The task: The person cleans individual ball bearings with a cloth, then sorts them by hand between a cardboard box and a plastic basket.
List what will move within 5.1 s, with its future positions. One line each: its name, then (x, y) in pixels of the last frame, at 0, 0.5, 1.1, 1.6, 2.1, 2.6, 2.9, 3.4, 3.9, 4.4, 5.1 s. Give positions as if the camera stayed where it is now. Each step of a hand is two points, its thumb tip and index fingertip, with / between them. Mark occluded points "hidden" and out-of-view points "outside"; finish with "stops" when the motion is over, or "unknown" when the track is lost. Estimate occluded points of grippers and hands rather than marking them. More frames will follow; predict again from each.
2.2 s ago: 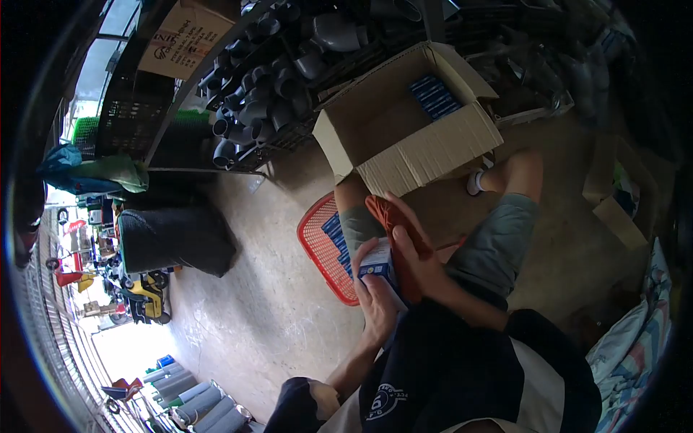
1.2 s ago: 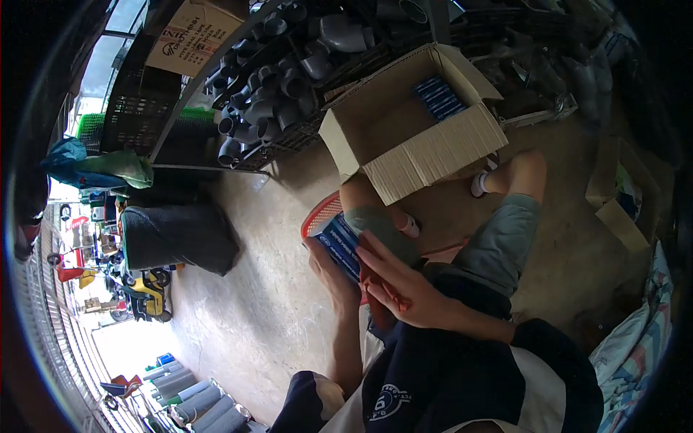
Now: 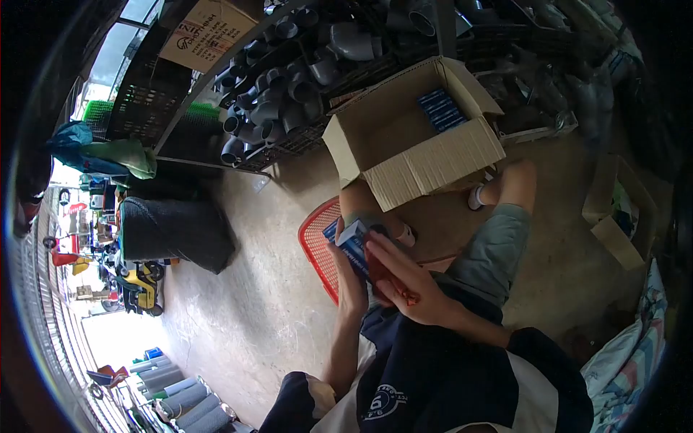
orange-red cloth: (383, 277) (382, 285) (369, 282) (399, 249) (457, 241) (452, 242) (454, 244) (450, 231) (453, 233) (444, 205) (448, 205)
blue bearing box pack: (356, 250) (357, 262) (365, 272) (316, 251) (335, 236) (355, 232) (356, 233) hidden hidden hidden hidden
blue bearing box pack: (433, 99) (433, 99) (433, 99) (433, 99) (433, 99) (433, 99) (433, 99) (433, 99) (433, 99) (434, 102) (405, 118)
left hand: (321, 243)/(342, 220) (329, 245)/(356, 222) (339, 252)/(365, 238) (290, 249)/(311, 237) (341, 237)/(330, 232) (358, 238)/(354, 226) (364, 239)/(360, 228) (332, 225)/(330, 218) (427, 112)/(427, 99) (426, 103)/(434, 90) (400, 125)/(415, 108)
right hand: (379, 282)/(370, 243) (380, 278)/(376, 240) (365, 273)/(352, 242) (403, 231)/(400, 220) (458, 222)/(462, 221) (452, 224)/(455, 223) (454, 224)/(458, 225) (447, 213)/(450, 212) (448, 217)/(448, 217) (452, 206)/(452, 204) (455, 205)/(457, 204)

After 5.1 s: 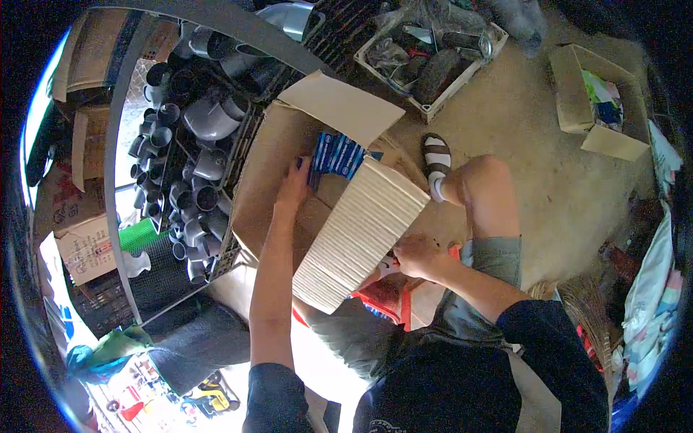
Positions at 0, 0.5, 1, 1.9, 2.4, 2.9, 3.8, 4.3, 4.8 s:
orange-red cloth: (396, 261) (401, 254) (337, 394) (318, 412) (315, 403) (349, 415) (317, 421) (306, 415) (311, 398)
blue bearing box pack: (306, 171) (278, 213) (336, 383) (324, 403) (320, 408) (299, 406) (303, 402) (309, 393) (331, 412)
left hand: (306, 183)/(307, 154) (277, 225)/(265, 200) (308, 386)/(314, 365) (321, 408)/(302, 396) (316, 416)/(293, 397) (295, 416)/(275, 392) (278, 405)/(273, 377) (296, 399)/(287, 375) (311, 415)/(298, 384)
right hand: (404, 258)/(407, 251) (405, 254)/(403, 249) (339, 394)/(319, 376) (303, 408)/(288, 380) (301, 400)/(287, 369) (324, 399)/(313, 375) (309, 411)/(281, 396) (303, 416)/(281, 394) (311, 405)/(287, 378)

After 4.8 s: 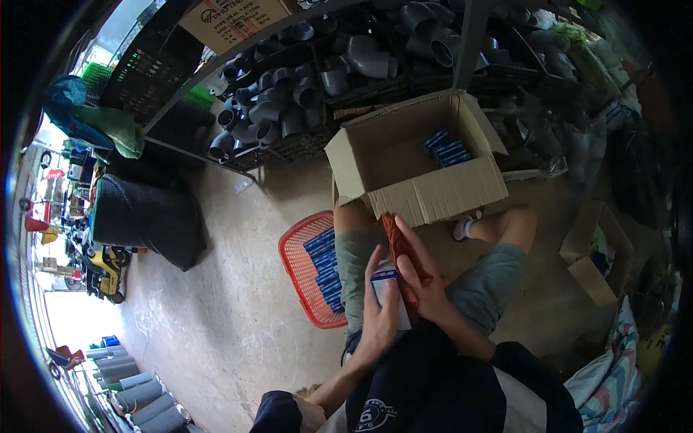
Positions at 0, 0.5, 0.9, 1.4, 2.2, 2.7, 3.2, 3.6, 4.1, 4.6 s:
orange-red cloth: (402, 258) (398, 264) (414, 270) (400, 287) (391, 299) (388, 300) (430, 288) (399, 290) (405, 269) (404, 252)
blue bearing box pack: (389, 294) (380, 284) (392, 287) (365, 256) (364, 275) (360, 268) (400, 275) (373, 268) (391, 302) (390, 302)
left hand: (390, 277)/(379, 248) (370, 268)/(364, 240) (384, 281)/(368, 240) (351, 247)/(355, 230) (358, 266)/(363, 253) (346, 260)/(352, 247) (387, 265)/(377, 235) (370, 259)/(370, 235) (390, 296)/(375, 256) (397, 303)/(383, 259)
right hand: (393, 267)/(395, 226) (396, 272)/(392, 233) (418, 258)/(410, 232) (393, 298)/(398, 251) (383, 306)/(382, 263) (388, 315)/(381, 273) (443, 280)/(431, 246) (398, 293)/(395, 250) (404, 272)/(393, 234) (417, 247)/(404, 224)

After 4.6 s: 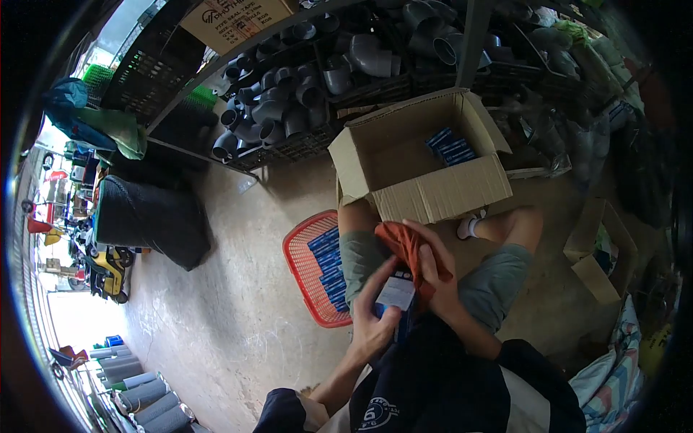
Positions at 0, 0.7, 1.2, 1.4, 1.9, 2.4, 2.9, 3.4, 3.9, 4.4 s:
orange-red cloth: (409, 252) (427, 282) (450, 280) (446, 271) (412, 285) (444, 269) (457, 279) (444, 278) (444, 278) (449, 281)
blue bearing box pack: (395, 302) (400, 305) (391, 297) (372, 259) (371, 266) (313, 252) (315, 255) (318, 258) (326, 263) (328, 264)
left hand: (402, 303)/(388, 259) (388, 275)/(398, 235) (350, 254)/(406, 240) (332, 253)/(365, 233) (399, 268)/(349, 260) (304, 248)/(313, 242) (317, 256)/(312, 251) (313, 252)/(310, 252) (316, 262)/(314, 259) (321, 266)/(318, 261)
right hand: (422, 248)/(409, 225) (434, 285)/(412, 268) (462, 273)/(440, 263) (479, 261)/(452, 247) (428, 264)/(408, 249) (458, 253)/(446, 247) (466, 265)/(461, 264) (451, 263)/(446, 262) (453, 263)/(445, 262) (458, 265)/(451, 264)

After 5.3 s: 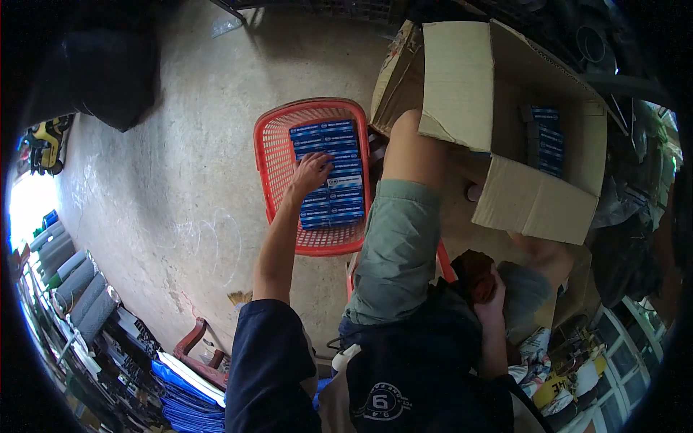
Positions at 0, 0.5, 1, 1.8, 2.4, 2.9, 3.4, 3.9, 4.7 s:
orange-red cloth: (474, 276) (476, 276) (475, 274) (501, 282) (499, 280) (543, 363) (500, 394) (507, 376) (527, 369)
blue bearing box pack: (542, 115) (542, 115) (542, 115) (542, 116) (571, 155) (486, 321) (461, 343) (475, 332) (505, 338)
left hand: (333, 167)/(329, 154) (348, 186)/(339, 157) (351, 176)/(352, 163) (529, 121)/(540, 102) (565, 145)/(558, 113) (495, 318)/(490, 283) (477, 326)/(472, 300) (487, 329)/(477, 307) (501, 349)/(511, 291)
right hand: (494, 267)/(482, 259) (495, 266)/(482, 258) (498, 267)/(482, 257) (518, 276)/(505, 263) (518, 274)/(507, 261) (536, 366)/(567, 338) (488, 389)/(531, 367) (509, 364)/(544, 325) (535, 363)/(560, 324)

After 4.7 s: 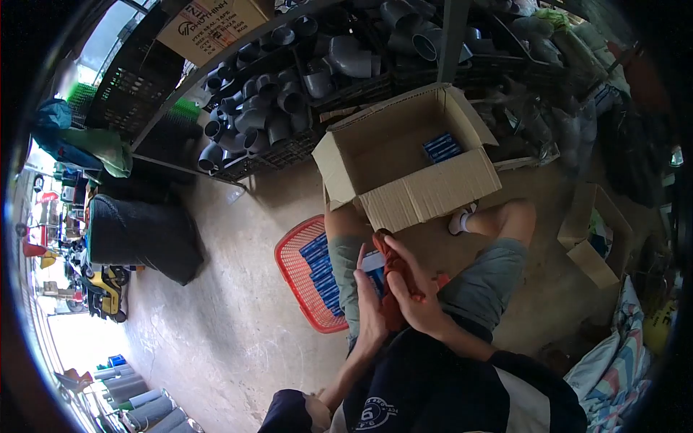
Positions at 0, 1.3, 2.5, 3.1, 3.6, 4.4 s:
orange-red cloth: (394, 281) (408, 288) (398, 295) (423, 294) (400, 281) (403, 275)
blue bearing box pack: (374, 273) (381, 280) (367, 254) (384, 271) (369, 256) (379, 280)
left hand: (352, 272)/(371, 248) (349, 282)/(359, 241) (342, 252)/(361, 242) (353, 254)/(369, 240) (343, 256)/(372, 230) (347, 280)/(363, 241)
right hand: (393, 273)/(390, 239) (406, 263)/(395, 250) (391, 310)/(387, 272) (424, 274)/(413, 249) (388, 301)/(381, 263) (406, 259)/(398, 238)

